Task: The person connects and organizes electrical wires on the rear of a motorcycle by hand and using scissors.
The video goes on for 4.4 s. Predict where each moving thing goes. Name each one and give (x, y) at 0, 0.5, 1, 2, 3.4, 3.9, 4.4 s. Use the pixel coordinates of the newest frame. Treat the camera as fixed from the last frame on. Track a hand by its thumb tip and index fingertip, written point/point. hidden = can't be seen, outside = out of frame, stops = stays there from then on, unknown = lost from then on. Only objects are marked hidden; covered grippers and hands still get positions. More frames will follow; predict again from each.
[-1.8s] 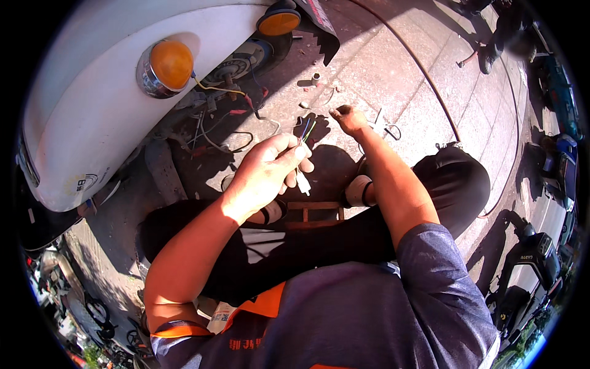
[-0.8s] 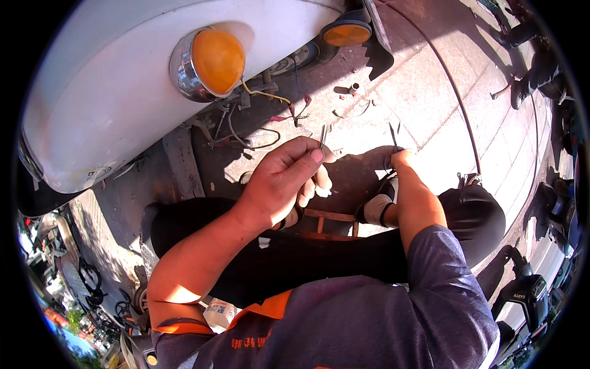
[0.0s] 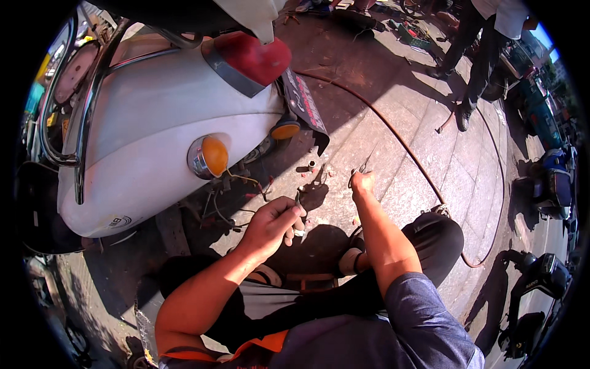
metal scissors: (362, 170) (288, 231) (277, 213) (286, 216) (282, 217) stops
white plug connector with short wires: (299, 212) (271, 214) (267, 212) (282, 221) (278, 215) (270, 210) (275, 214)
left hand: (300, 208)/(304, 215) (269, 208)/(278, 212) (264, 203)/(274, 204) (280, 217)/(284, 214) (270, 212)/(281, 212) (262, 202)/(270, 200) (275, 211)/(275, 210)
right hand: (357, 173)/(364, 175) (313, 212)/(332, 189) (301, 228)/(318, 201) (309, 233)/(318, 209) (306, 228)/(317, 206) (306, 228)/(319, 206) (305, 231)/(317, 212)

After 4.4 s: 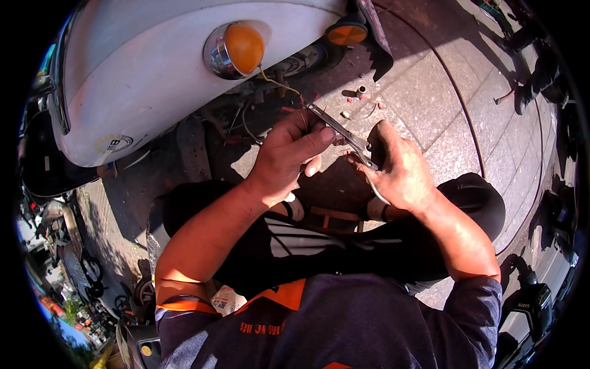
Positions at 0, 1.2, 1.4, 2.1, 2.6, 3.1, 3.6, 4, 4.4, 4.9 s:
metal scissors: (355, 143) (366, 132) (366, 133) (361, 141) (360, 140) (355, 147) (378, 121) (363, 135) stops
white plug connector with short wires: (326, 135) (312, 116) (313, 115) (316, 123) (319, 121) (326, 123) (318, 113) (314, 115) (319, 122) (315, 115)
left hand: (327, 130)/(327, 130) (312, 111)/(325, 104) (312, 110)/(326, 104) (315, 114)/(323, 125) (318, 116)/(325, 122) (337, 127)/(324, 132) (337, 121)/(314, 135) (313, 114)/(334, 110) (320, 122)/(333, 135) (316, 112)/(323, 116)
right hand: (356, 164)/(377, 145) (374, 158)/(390, 131) (375, 158)/(391, 132) (365, 163)/(386, 145) (361, 161)/(385, 145) (358, 169)/(376, 148) (360, 141)/(383, 144) (372, 156)/(389, 136) (371, 158)/(388, 135) (367, 159)/(387, 136)

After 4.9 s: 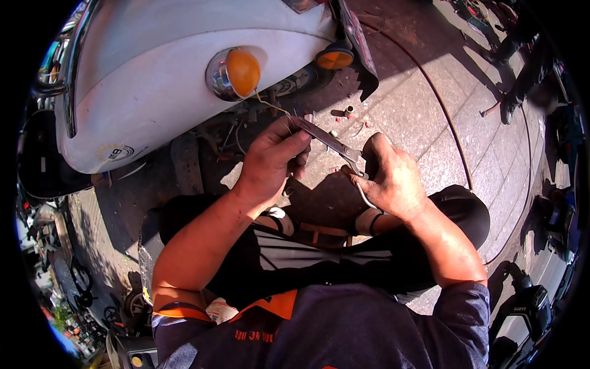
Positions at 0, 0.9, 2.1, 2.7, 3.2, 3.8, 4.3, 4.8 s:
metal scissors: (348, 154) (349, 160) (372, 137) (347, 158) (349, 157) (347, 156) (346, 162) (347, 163)
white plug connector with short wires: (304, 135) hidden hidden hidden (312, 144) (315, 144) (314, 151) (313, 144)
left hand: (305, 132)/(311, 136) (298, 158)/(301, 139) (307, 153)/(309, 140) (318, 160)/(320, 154) (315, 143)/(316, 139) (313, 141)/(318, 143) (327, 153)/(324, 149) (338, 149)/(327, 141)
right hand: (352, 175)/(371, 154) (346, 181)/(367, 158) (356, 153)/(383, 142) (356, 178)/(371, 149) (349, 173)/(371, 156) (346, 173)/(371, 156) (342, 178)/(366, 162) (334, 178)/(361, 172)

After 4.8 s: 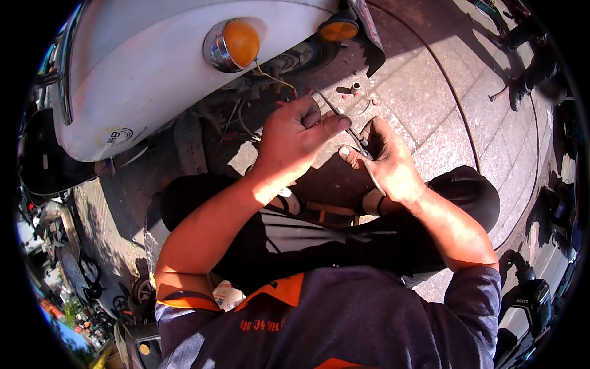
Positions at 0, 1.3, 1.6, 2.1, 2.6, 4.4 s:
metal scissors: (354, 137) (337, 154) stops
white plug connector with short wires: (318, 117) (198, 127) (246, 135) (315, 155) (334, 147) (331, 139)
wiring harness with yellow lead and red terminals: (295, 94) (315, 96) (308, 97) (297, 105) stops
left hand: (345, 122)/(333, 115) (177, 135)/(197, 135) (242, 140)/(254, 143) (307, 155)/(310, 160) (326, 133)/(333, 139) (327, 139)/(327, 137)
right hand: (341, 153)/(368, 147) (348, 101)/(349, 95) (344, 93)/(332, 84) (320, 157)/(314, 138) (346, 134)/(346, 133) (337, 133)/(338, 138)

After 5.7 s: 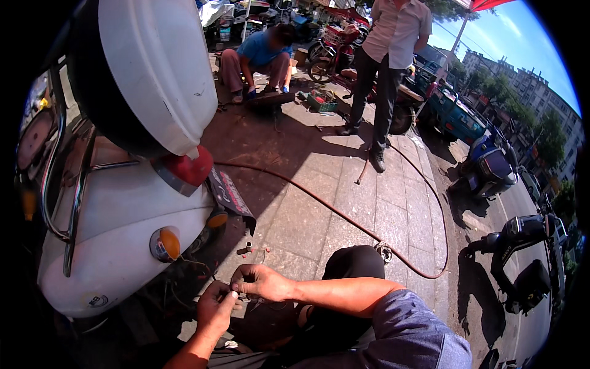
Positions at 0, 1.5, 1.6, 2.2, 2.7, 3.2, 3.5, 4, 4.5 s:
white plug connector with short wires: (235, 295) (216, 297) (213, 294) (213, 294) (218, 295) (220, 297) (222, 299) (225, 296) (227, 299)
wiring harness with yellow lead and red terminals: (213, 275) (213, 275) (213, 275) (212, 278) (215, 284) (219, 284) (222, 285) stops
left hand: (234, 292)/(232, 293) (216, 293)/(220, 297) (214, 291)/(218, 294) (215, 289)/(219, 290) (217, 289)/(221, 291) (220, 288)/(224, 290) (222, 287)/(226, 290) (224, 288)/(226, 291) (226, 293)/(226, 292)
right hand: (234, 286)/(235, 287) (235, 267)/(228, 258) (231, 270)/(224, 260) (224, 278)/(224, 275) (226, 288)/(225, 286) (229, 290)/(229, 289) (232, 295)/(231, 293) (234, 297)/(234, 296) (235, 298)/(236, 297)

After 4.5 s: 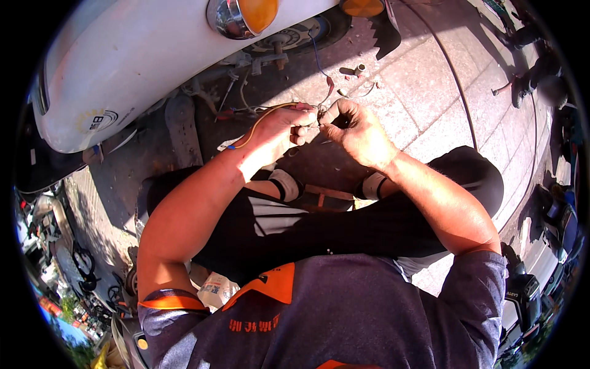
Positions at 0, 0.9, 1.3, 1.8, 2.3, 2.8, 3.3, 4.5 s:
white plug connector with short wires: (311, 125) (320, 120) (302, 108) (309, 112) (314, 107) (315, 116) (321, 110) (339, 103)
wiring harness with yellow lead and red terminals: (320, 108) (330, 110) (312, 87) (316, 93) (318, 83) (327, 87) (330, 90) (348, 78)
left hand: (314, 117)/(314, 115) (320, 124)/(322, 123) (304, 101)/(306, 100) (313, 102)/(317, 104) (311, 96)/(319, 93) (317, 112)/(325, 120) (325, 116)/(332, 119) (336, 99)/(344, 92)
right hand: (322, 127)/(325, 127) (334, 106)/(337, 100) (330, 81)/(342, 80) (317, 103)/(313, 112) (325, 92)/(325, 103) (338, 93)/(341, 89) (341, 101)/(345, 97) (361, 84)/(364, 80)

